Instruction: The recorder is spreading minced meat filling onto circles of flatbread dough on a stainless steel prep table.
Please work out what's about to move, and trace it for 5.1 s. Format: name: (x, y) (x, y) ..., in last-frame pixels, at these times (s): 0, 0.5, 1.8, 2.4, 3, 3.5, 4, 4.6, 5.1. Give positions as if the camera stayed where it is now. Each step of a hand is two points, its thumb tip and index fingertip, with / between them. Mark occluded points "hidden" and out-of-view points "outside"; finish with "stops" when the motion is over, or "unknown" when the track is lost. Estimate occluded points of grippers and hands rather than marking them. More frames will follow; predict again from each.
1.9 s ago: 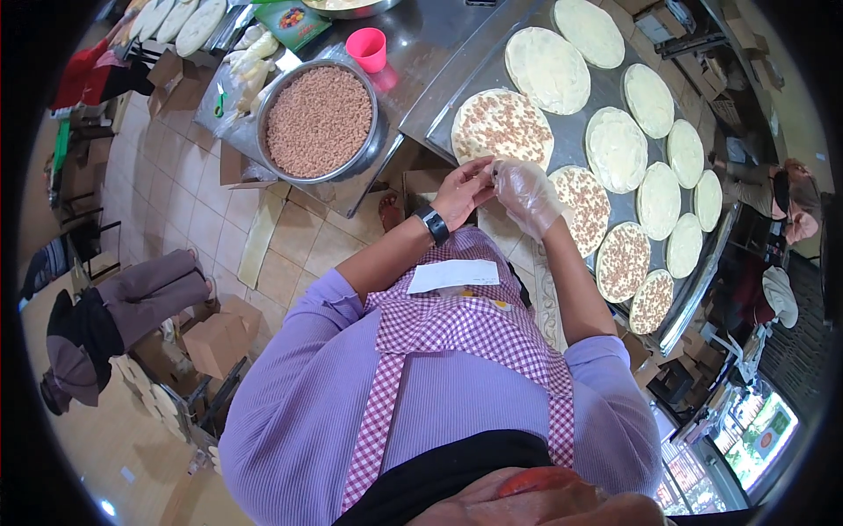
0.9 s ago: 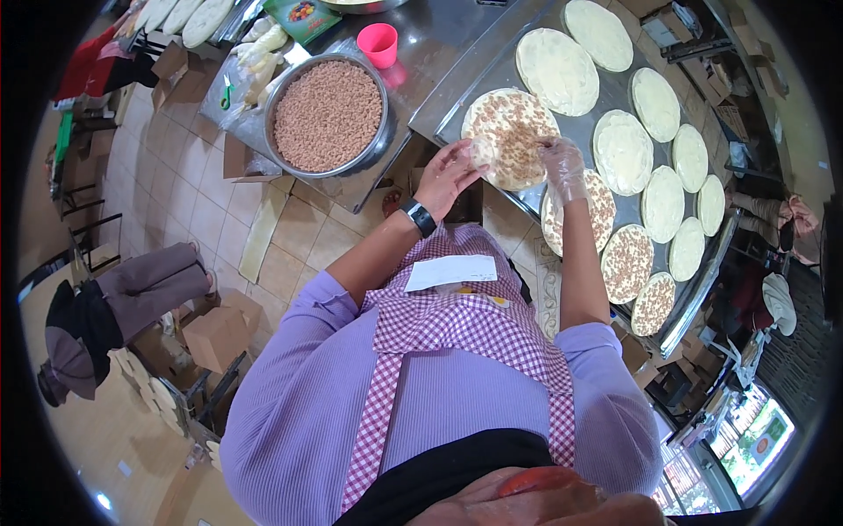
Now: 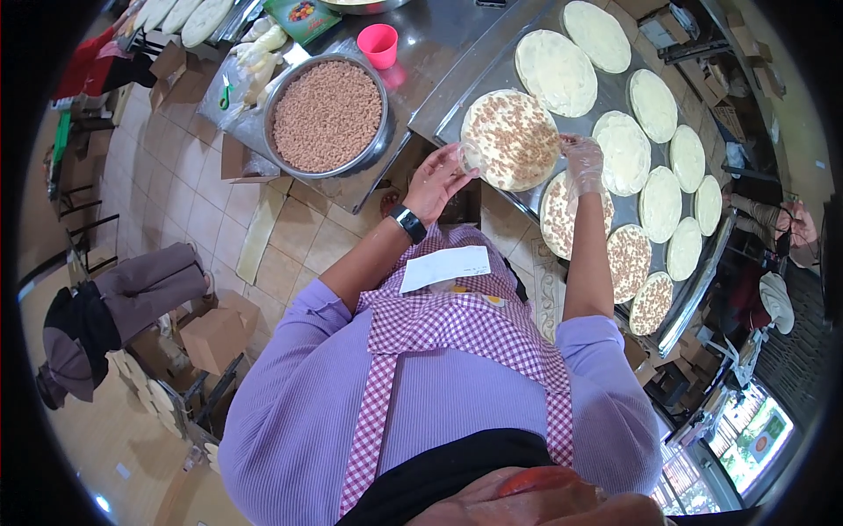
small clear plastic cup: (468, 158) (463, 160) (461, 157) (459, 159) (450, 158) (514, 163) (535, 154) (499, 136) (463, 139)
left hand: (452, 157)/(459, 147) (447, 159)/(453, 149) (447, 157)/(455, 148) (444, 155)/(451, 147) (434, 154)/(442, 147) (507, 170)/(520, 149) (521, 170)/(540, 147) (498, 154)/(500, 123) (458, 152)/(456, 125)
right hand: (561, 139)/(558, 137) (555, 111)/(556, 112) (529, 175)/(526, 172) (525, 179)/(522, 175) (491, 172)/(491, 168) (530, 166)/(516, 149) (533, 167)/(526, 149) (545, 169)/(533, 151) (562, 150)/(565, 145)

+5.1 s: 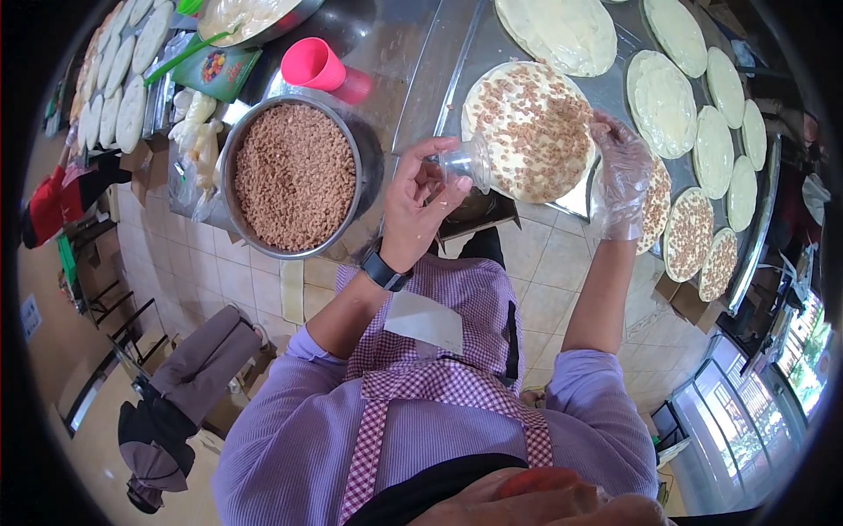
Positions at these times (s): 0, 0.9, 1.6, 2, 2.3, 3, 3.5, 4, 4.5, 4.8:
small clear plastic cup: (465, 163) (431, 180) (431, 182) (458, 202) (483, 210) (474, 217) (473, 219) (472, 219) (475, 214) (468, 205)
round flatbread topped with minced meat: (529, 131) (529, 131) (529, 131) (529, 131) (530, 131) (518, 142) stops
left hand: (464, 185)/(450, 145) (436, 196)/(418, 157) (436, 196)/(418, 157) (435, 184)/(462, 181) (458, 192)/(479, 177) (443, 195)/(477, 183) (444, 199)/(477, 184) (446, 198)/(475, 183) (449, 197)/(472, 168) (442, 185)/(473, 159)
right hand: (596, 125)/(596, 115) (583, 108)/(583, 100) (572, 78)/(573, 73) (599, 73)/(593, 73) (598, 92)/(590, 93) (562, 68)/(565, 67) (551, 68)/(549, 64) (516, 67)/(514, 57) (534, 118)/(528, 109) (553, 117)/(561, 118)

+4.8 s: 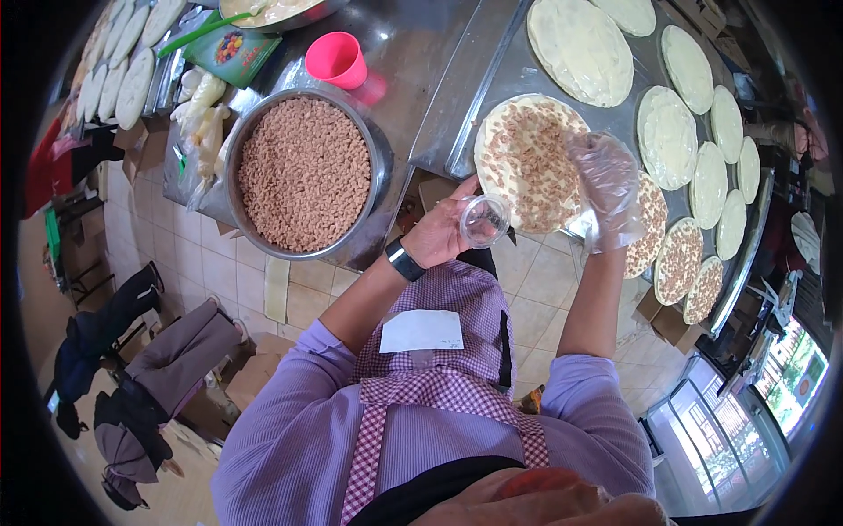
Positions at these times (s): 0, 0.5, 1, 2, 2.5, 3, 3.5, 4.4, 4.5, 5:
small clear plastic cup: (482, 221) (486, 206) (425, 169) (358, 182) (326, 189) stops
left hand: (460, 199)/(487, 175) (463, 183)/(491, 161) (395, 175)/(421, 155) (265, 371)/(279, 380) outside/(524, 497) (577, 434)/(515, 454) (497, 460)/(434, 456) (278, 392)/(356, 314) (247, 361)/(349, 290) (249, 337)/(333, 272)
right hand: (571, 144)/(577, 146) (578, 119)/(580, 124) (550, 108)/(555, 107) (487, 105)/(486, 97) (556, 125)/(564, 117) (541, 106)/(548, 102) (553, 116)/(562, 119) (533, 167)/(541, 168) (553, 178)/(557, 173) (603, 173)/(606, 166)

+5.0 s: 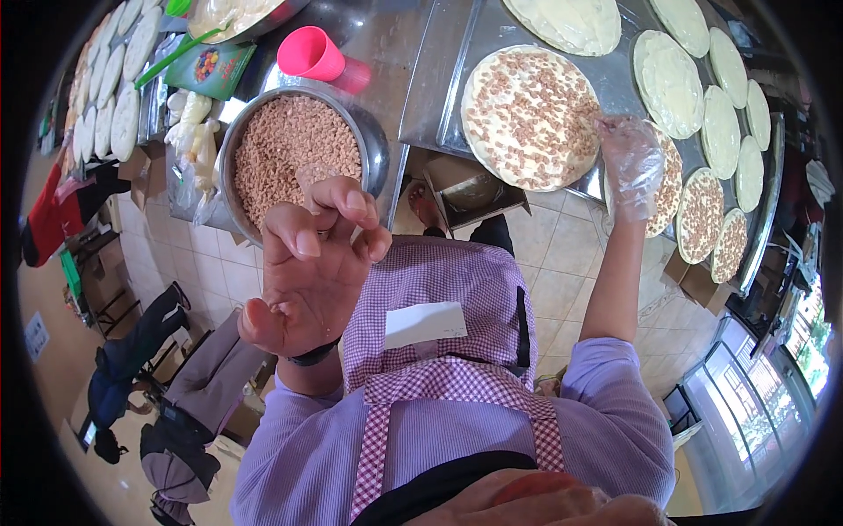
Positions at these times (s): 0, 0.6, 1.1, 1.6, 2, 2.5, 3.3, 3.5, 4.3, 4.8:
small clear plastic cup: (315, 179) (315, 179) (315, 179) (315, 179) (315, 179) (315, 179) (315, 179) (310, 182) (293, 195) (297, 170)
left hand: (225, 333)/(298, 258) (254, 317)/(309, 238) (221, 247)/(246, 195) (437, 8)/(475, 14) outside/(497, 10) (500, 25)/(497, 7) (357, 98)/(343, 81) (320, 193)/(288, 171) (317, 198)/(279, 178) (322, 176)/(286, 154)
right hand: (606, 126)/(608, 118) (596, 161)/(600, 158) (581, 181)/(586, 178) (653, 195)/(647, 174) (701, 214)/(695, 199) (712, 155)/(705, 141) (665, 117)/(659, 96) (553, 126)/(537, 85) (331, 147)/(331, 133) (303, 152)/(297, 137)

